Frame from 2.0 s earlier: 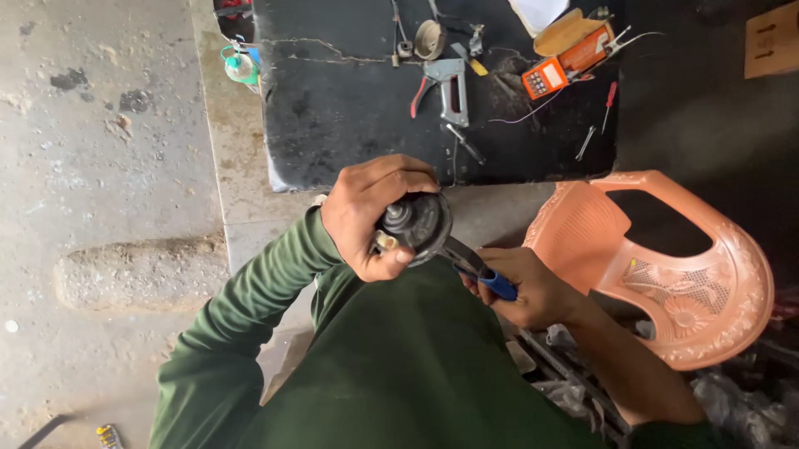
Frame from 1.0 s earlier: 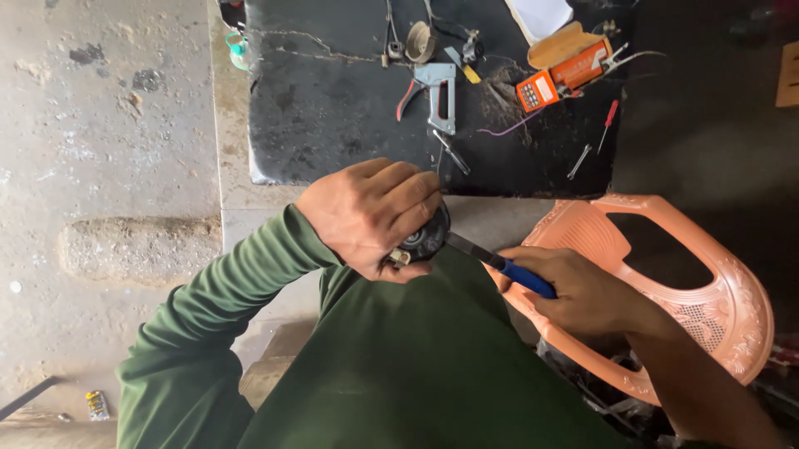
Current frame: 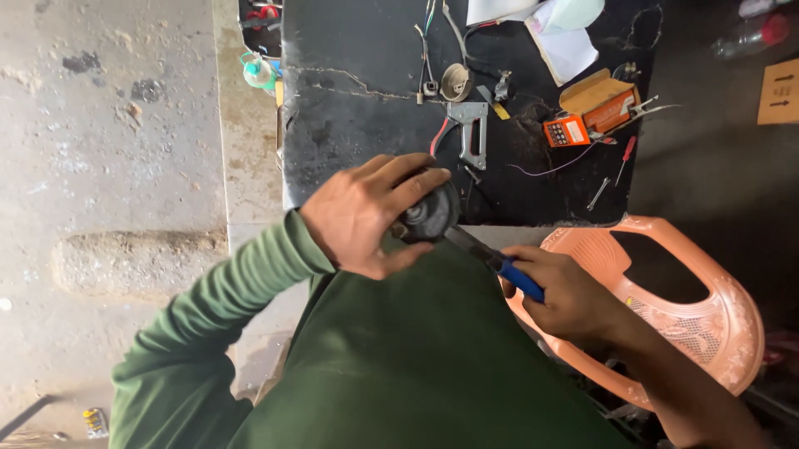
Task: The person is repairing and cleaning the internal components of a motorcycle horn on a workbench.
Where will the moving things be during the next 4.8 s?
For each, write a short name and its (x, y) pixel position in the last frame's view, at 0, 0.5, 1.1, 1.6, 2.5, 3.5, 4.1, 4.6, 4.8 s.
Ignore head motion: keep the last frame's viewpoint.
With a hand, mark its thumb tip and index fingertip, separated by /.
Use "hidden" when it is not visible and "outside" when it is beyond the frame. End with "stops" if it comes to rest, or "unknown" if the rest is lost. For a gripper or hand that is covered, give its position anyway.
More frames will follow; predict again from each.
round black motorcycle horn: (424, 207) (406, 210) (404, 213) (404, 222) (405, 248) (409, 197) (429, 207) (473, 232) (487, 233)
blue-handled pliers: (497, 262) (479, 267) (474, 266) (492, 249) (489, 277) (483, 260) (500, 268) (542, 274) (555, 270)
left hand: (425, 259)/(447, 182) (413, 205)/(410, 178) (415, 208)/(414, 183) (409, 233)/(418, 199) (409, 260)/(427, 239) (419, 194)/(422, 171) (435, 202)/(441, 182) (479, 224)/(487, 209) (494, 229)/(501, 212)
right hand: (523, 293)/(501, 279) (489, 289)/(477, 274) (491, 290)/(471, 271) (512, 279)/(489, 254) (520, 302)/(488, 289) (516, 300)/(477, 273) (532, 308)/(499, 270) (581, 302)/(534, 265) (595, 296)/(546, 260)

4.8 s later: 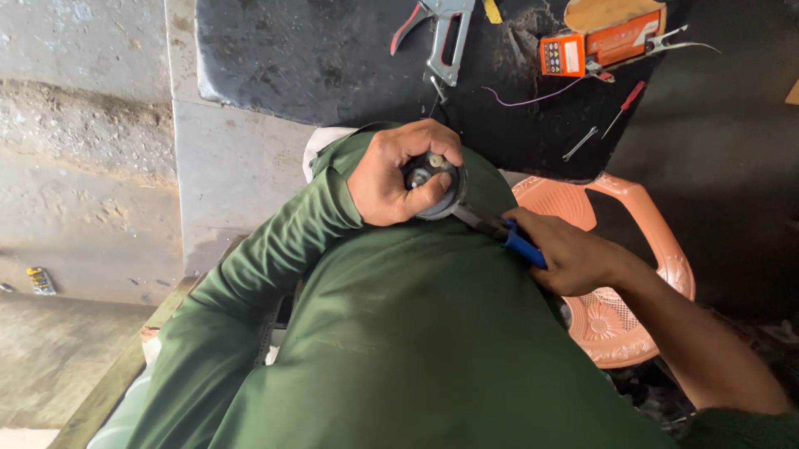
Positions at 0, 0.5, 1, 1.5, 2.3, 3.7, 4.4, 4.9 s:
round black motorcycle horn: (433, 185) (455, 182) (461, 203) (469, 209) (470, 232) (472, 220) (455, 207) (454, 204)
blue-handled pliers: (507, 234) (518, 238) (516, 240) (525, 245) (520, 254) (519, 237) (530, 244) (530, 248)
left hand: (442, 182)/(454, 163) (486, 168)/(457, 154) (490, 166)/(477, 183) (498, 174)/(488, 187) (506, 202)/(491, 214) (516, 196)/(498, 219) (492, 180)/(482, 182) (481, 166)/(478, 191)
right hand: (540, 269)/(500, 222) (549, 275)/(517, 227) (543, 263)/(515, 233) (557, 268)/(518, 228) (546, 264)/(519, 238) (514, 252)/(491, 213) (548, 297)/(495, 230) (541, 297)/(532, 285)

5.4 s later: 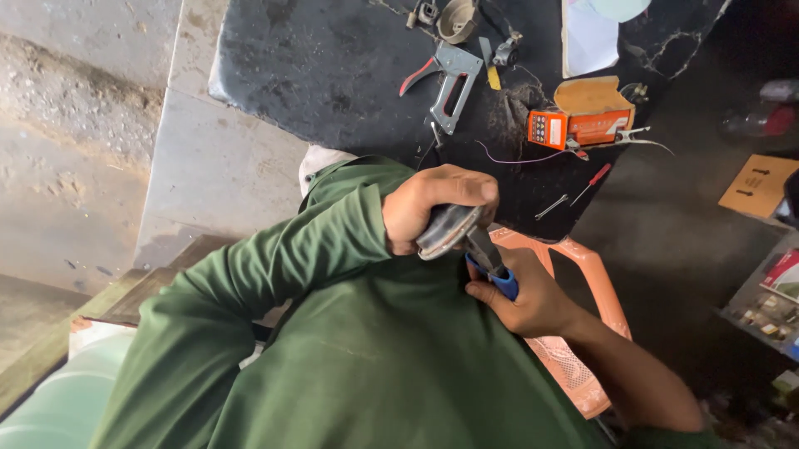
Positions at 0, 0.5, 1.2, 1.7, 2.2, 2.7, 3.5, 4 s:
round black motorcycle horn: (449, 227) (449, 241) (452, 220) (472, 246) (525, 297) (537, 313) (489, 211) (489, 197)
blue-handled pliers: (491, 266) (492, 261) (490, 257) (511, 276) (524, 289) (511, 272) (490, 245) (480, 220)
left hand: (484, 183)/(480, 216) (488, 210)/(465, 229) (493, 183)/(489, 206) (513, 199)/(507, 215) (523, 323)/(581, 278) (545, 320)/(560, 292) (514, 170)/(544, 183) (524, 150)/(546, 163)
right hand: (468, 291)/(481, 285) (461, 266)/(465, 260) (470, 256)/(471, 240) (502, 287)/(497, 276) (490, 317)/(479, 308) (478, 289)/(481, 267) (475, 249)/(468, 249) (462, 211)/(482, 187)

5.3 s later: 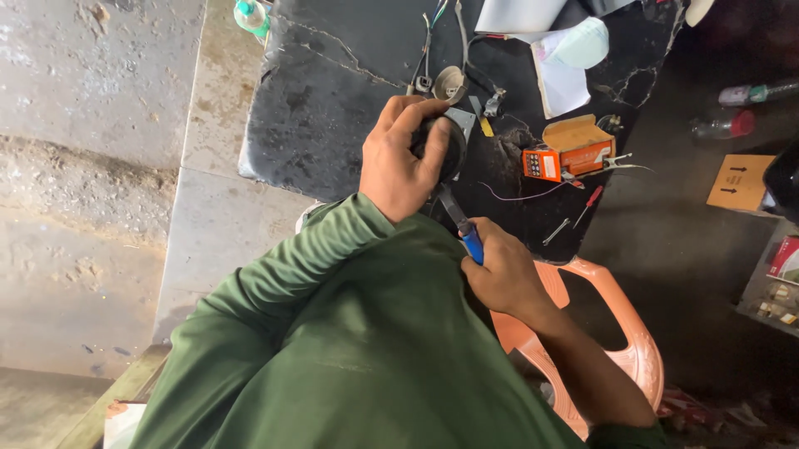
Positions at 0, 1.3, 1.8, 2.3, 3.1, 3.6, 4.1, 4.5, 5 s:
round black motorcycle horn: (439, 147) (410, 187) (422, 207) (425, 159) (420, 179) (425, 165) (412, 167) (427, 157) (426, 164)
blue-handled pliers: (464, 229) (456, 242) (460, 242) (464, 228) (460, 232) (470, 223) (480, 219) stops
left hand: (447, 124)/(441, 100) (419, 149)/(411, 168) (441, 170)/(437, 202) (417, 121)/(422, 143) (419, 132)/(418, 159) (418, 122)/(416, 155) (400, 122)/(416, 143) (414, 123)/(414, 134) (408, 130)/(413, 140)
right hand: (465, 255)/(468, 227) (470, 260)/(463, 238) (465, 248)/(457, 226) (471, 254)/(466, 202) (469, 240)/(472, 216) (472, 243)/(476, 204) (488, 243)/(493, 197) (481, 243)/(501, 191) (484, 238)/(494, 205)

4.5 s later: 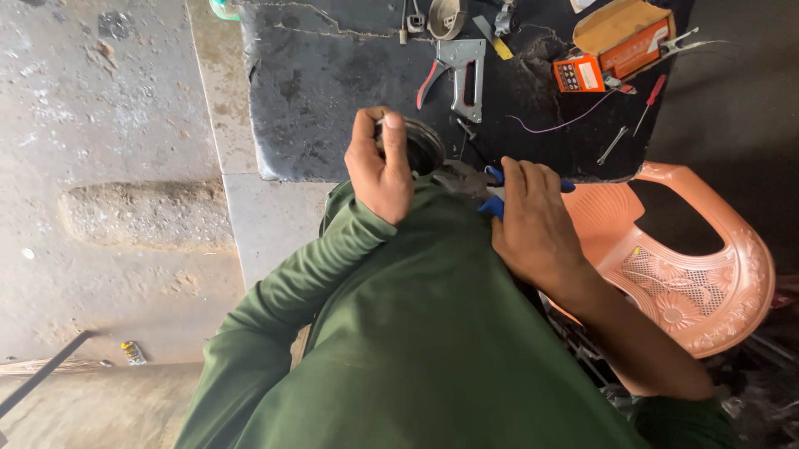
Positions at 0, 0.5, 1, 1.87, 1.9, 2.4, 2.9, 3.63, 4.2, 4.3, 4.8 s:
round black motorcycle horn: (413, 146) (412, 156) (421, 198) (412, 136) (411, 136) (404, 134) (410, 151) (423, 167) (432, 176) (435, 180) (423, 159)
blue-handled pliers: (489, 191) (488, 197) (479, 221) (486, 202) (486, 202) (475, 193) (481, 202) (485, 213) (491, 211) (492, 212) (538, 190)
left hand: (388, 115)/(395, 123) (382, 126)/(394, 132) (420, 145)/(439, 180) (425, 107)/(401, 109) (425, 108)/(400, 109) (417, 114)/(390, 113) (407, 115)/(396, 134) (416, 125)/(413, 150) (433, 135)/(431, 157) (435, 133)/(432, 161) (421, 108)/(434, 148)
right hand: (497, 219)/(507, 159) (498, 213)/(503, 176) (492, 218)/(490, 198) (495, 231)/(485, 186) (495, 230)/(485, 185) (488, 218)/(485, 167) (490, 217)/(490, 187) (501, 225)/(493, 197) (497, 220)/(489, 195) (497, 222)/(488, 197) (525, 206)/(517, 183)

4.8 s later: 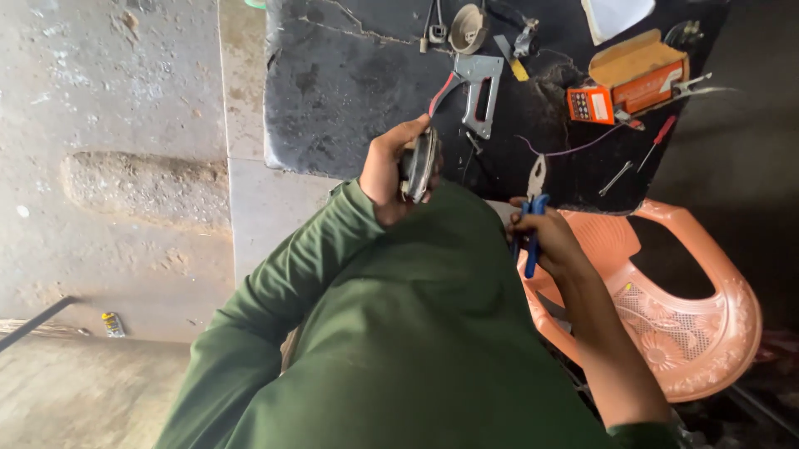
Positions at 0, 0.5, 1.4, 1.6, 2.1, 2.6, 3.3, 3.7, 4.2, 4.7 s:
round black motorcycle horn: (419, 165) (428, 174) (412, 148) (409, 147) (414, 165) (416, 182) (416, 189) (418, 194) (421, 200) (422, 203)
blue-handled pliers: (532, 210) (526, 207) (490, 219) (493, 218) (480, 232) (479, 236) (475, 231) stops
left hand: (422, 115)/(431, 155) (431, 121)/(450, 159) (412, 110)/(410, 128) (409, 114)/(407, 128) (420, 129)/(415, 150) (425, 143)/(424, 167) (432, 146)/(421, 173) (436, 153)/(424, 177) (443, 161)/(423, 186) (443, 166)/(438, 189)
right hand: (518, 224)/(513, 201) (520, 250)/(522, 234) (519, 263)/(499, 221) (516, 253)/(505, 222) (487, 246)/(497, 220) (491, 256)/(496, 223) (476, 251)/(491, 216) (482, 246)/(489, 214) (480, 244)/(487, 215) (475, 237)/(483, 209)

